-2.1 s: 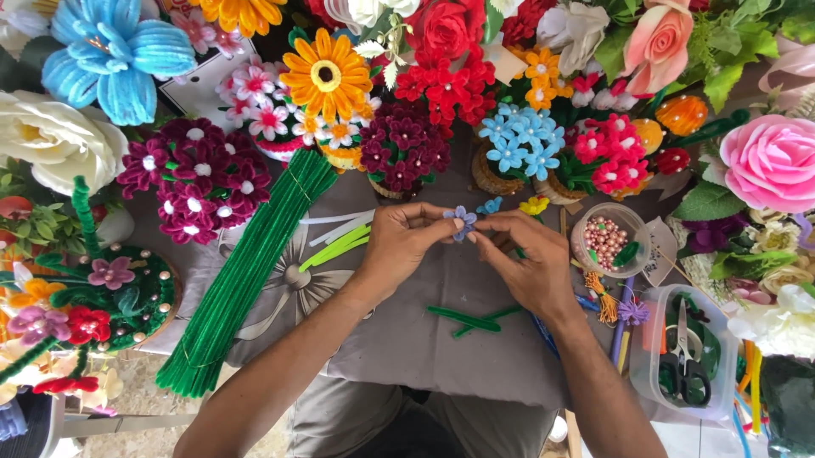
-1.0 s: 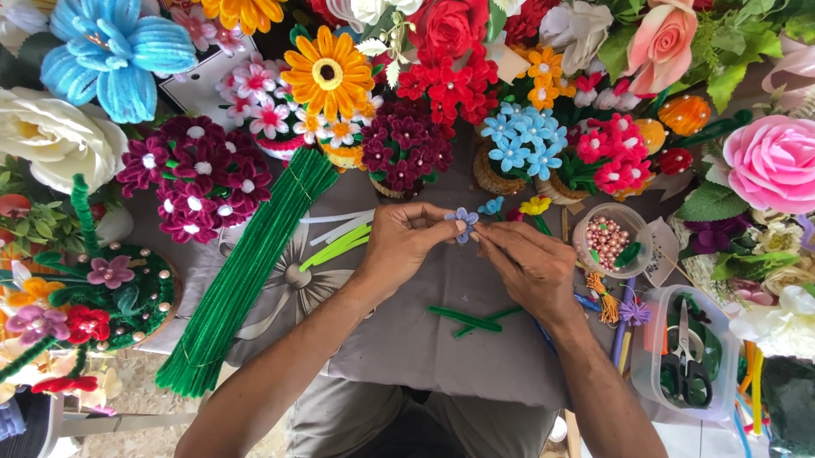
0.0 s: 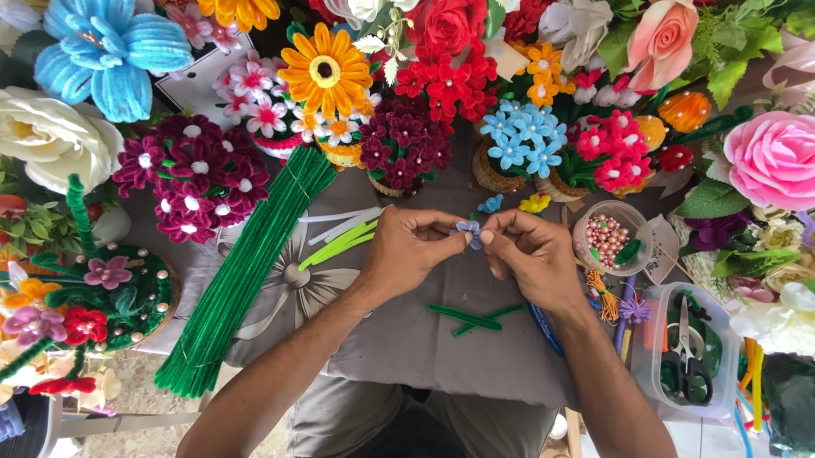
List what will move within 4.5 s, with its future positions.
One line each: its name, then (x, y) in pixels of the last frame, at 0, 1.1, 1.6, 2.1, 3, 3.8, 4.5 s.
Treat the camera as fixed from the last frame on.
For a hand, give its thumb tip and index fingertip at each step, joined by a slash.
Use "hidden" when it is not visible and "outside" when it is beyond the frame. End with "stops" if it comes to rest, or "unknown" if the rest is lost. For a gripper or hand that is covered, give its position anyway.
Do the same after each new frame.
small lavender pipe-cleaner flower: (471, 233) (459, 224) (460, 224) (464, 223) (467, 235) (460, 220) (465, 232)
right hand: (483, 233)/(480, 239) (475, 242)/(470, 230) (476, 238)/(469, 230) (483, 232)/(478, 218) (483, 233)/(480, 238) stops

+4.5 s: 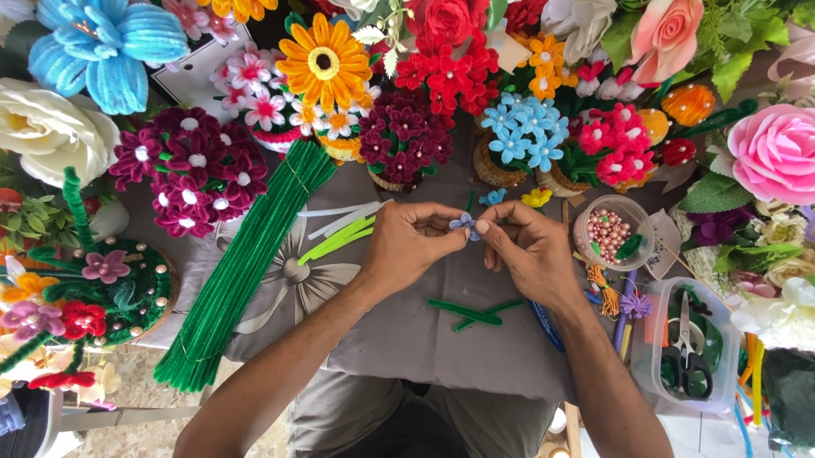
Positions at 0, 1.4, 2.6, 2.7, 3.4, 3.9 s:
small lavender pipe-cleaner flower: (465, 225) (468, 226) (483, 218) (474, 228) (463, 212) (458, 205)
left hand: (471, 233)/(466, 217) (468, 224)/(468, 212) (485, 259)/(490, 219) (482, 253)/(484, 223) (468, 228)/(466, 211) (468, 218)/(464, 207)
right hand: (481, 224)/(479, 226) (484, 226)/(475, 202) (476, 238)/(469, 235) (475, 239)/(466, 240) stops

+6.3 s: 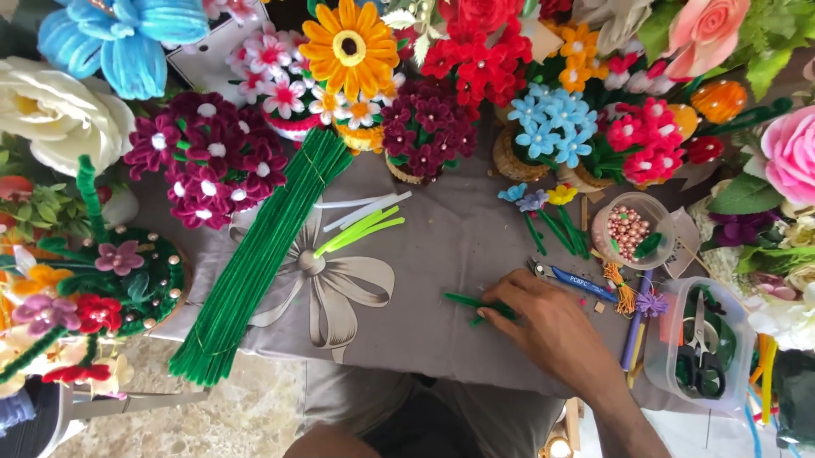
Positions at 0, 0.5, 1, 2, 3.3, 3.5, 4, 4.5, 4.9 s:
lime green pipe cleaner: (360, 229) (360, 229) (372, 226) (395, 221) (546, 223) (540, 232) (536, 222) stops
right hand: (482, 315)/(484, 303) (473, 300)/(474, 287) (463, 284)/(456, 276) (464, 283)/(455, 273) (489, 239)/(485, 244) (484, 244)/(482, 250) (531, 215)/(528, 203) (543, 215)/(527, 212) (522, 226)/(516, 224)

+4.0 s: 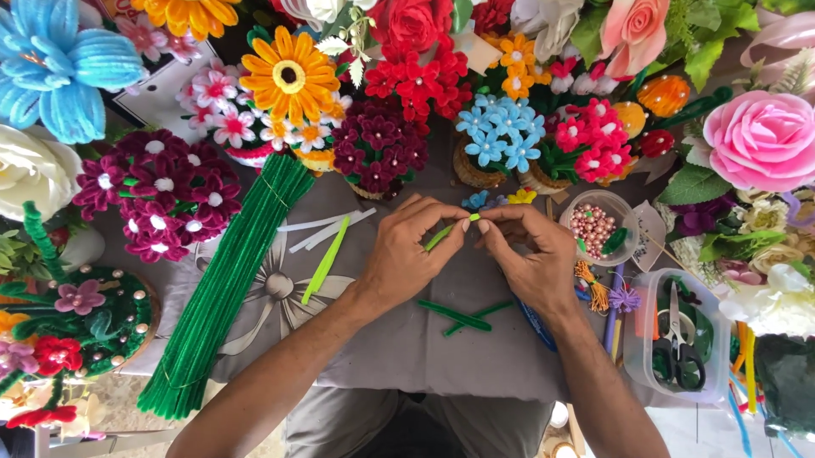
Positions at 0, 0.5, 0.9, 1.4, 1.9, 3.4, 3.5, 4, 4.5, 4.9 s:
lime green pipe cleaner: (448, 232) (451, 234) (453, 233) (446, 237) (446, 231) (450, 215) (451, 217) (453, 212) (446, 214) (445, 216)
left hand: (465, 218)/(469, 215) (468, 226)/(469, 226) (462, 229)/(466, 231) (457, 215)/(462, 214) (450, 204)/(456, 201) (460, 218)/(467, 214) (460, 219)/(467, 217) (463, 217)/(467, 213) (458, 215)/(463, 213) (458, 217)/(460, 220)
right hand: (486, 222)/(482, 212) (495, 222)/(480, 220) (479, 234)/(473, 233) (466, 256)/(458, 238) (449, 256)/(449, 253) (481, 241)/(482, 236) (480, 240)/(481, 238) (487, 238)/(485, 235) (486, 237)/(484, 227) (484, 240)/(481, 233)

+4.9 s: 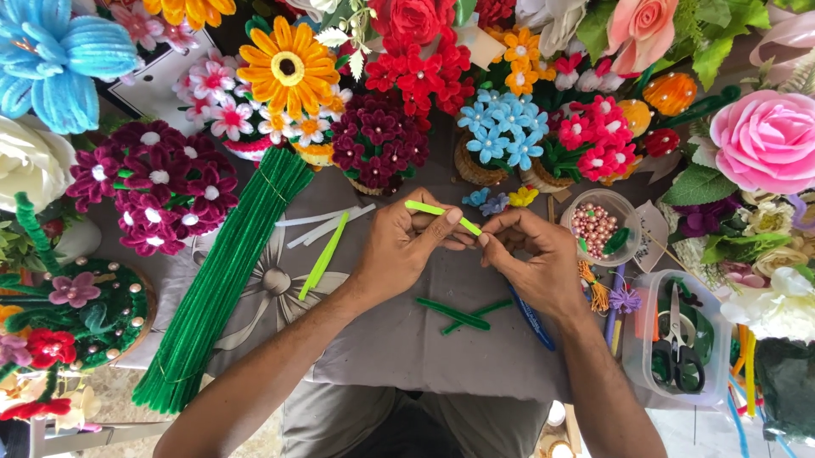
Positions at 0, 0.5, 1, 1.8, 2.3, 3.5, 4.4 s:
lime green pipe cleaner: (444, 214) (445, 213) (446, 215) (442, 211) (449, 209) (477, 243) (471, 221)
left hand: (458, 214)/(461, 217) (460, 215)/(459, 222) (462, 217)/(461, 225) (458, 211)/(459, 218) (452, 198)/(457, 193) (473, 240)/(480, 231) (469, 233)/(472, 219)
right hand: (484, 237)/(481, 231) (482, 232)/(481, 230) (484, 236)/(482, 234) (487, 237)/(491, 220) (480, 232)/(474, 232) (482, 232)/(493, 207) (476, 233)/(486, 199)

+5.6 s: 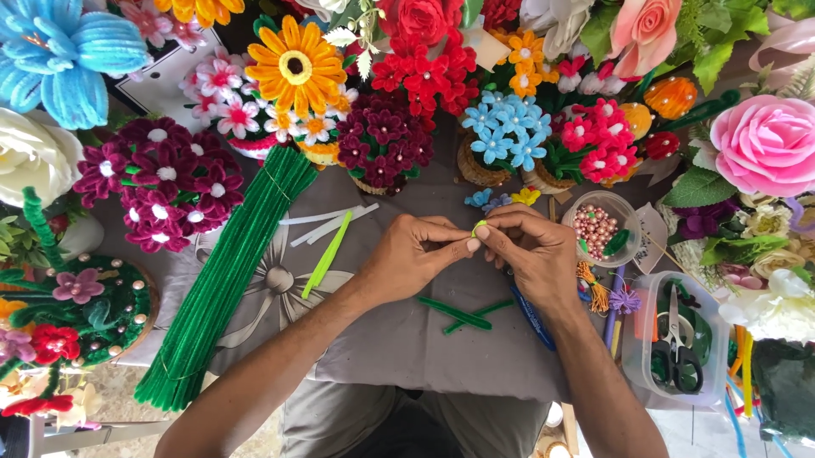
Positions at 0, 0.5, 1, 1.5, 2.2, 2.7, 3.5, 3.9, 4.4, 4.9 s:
lime green pipe cleaner: (479, 229) (479, 229) (477, 233) (475, 226) (477, 231) (473, 235) (457, 257) (458, 251) (472, 235) (475, 229)
left hand: (475, 245)/(482, 235) (475, 238)/(486, 236) (472, 247)/(484, 242) (465, 237)/(477, 232) (474, 242)/(481, 235) (470, 242)/(479, 236) (461, 257)/(468, 257) (463, 249)/(472, 245) (464, 243)/(468, 239) (464, 239)/(469, 226)
right hand: (481, 230)/(483, 225) (481, 235)/(480, 226) (482, 231)/(483, 232) (485, 230)/(479, 225) (483, 234)/(481, 229) (482, 238)/(478, 231) (479, 253)/(476, 246) (478, 245)/(475, 244) (486, 234)/(484, 233) (502, 229)/(497, 221)

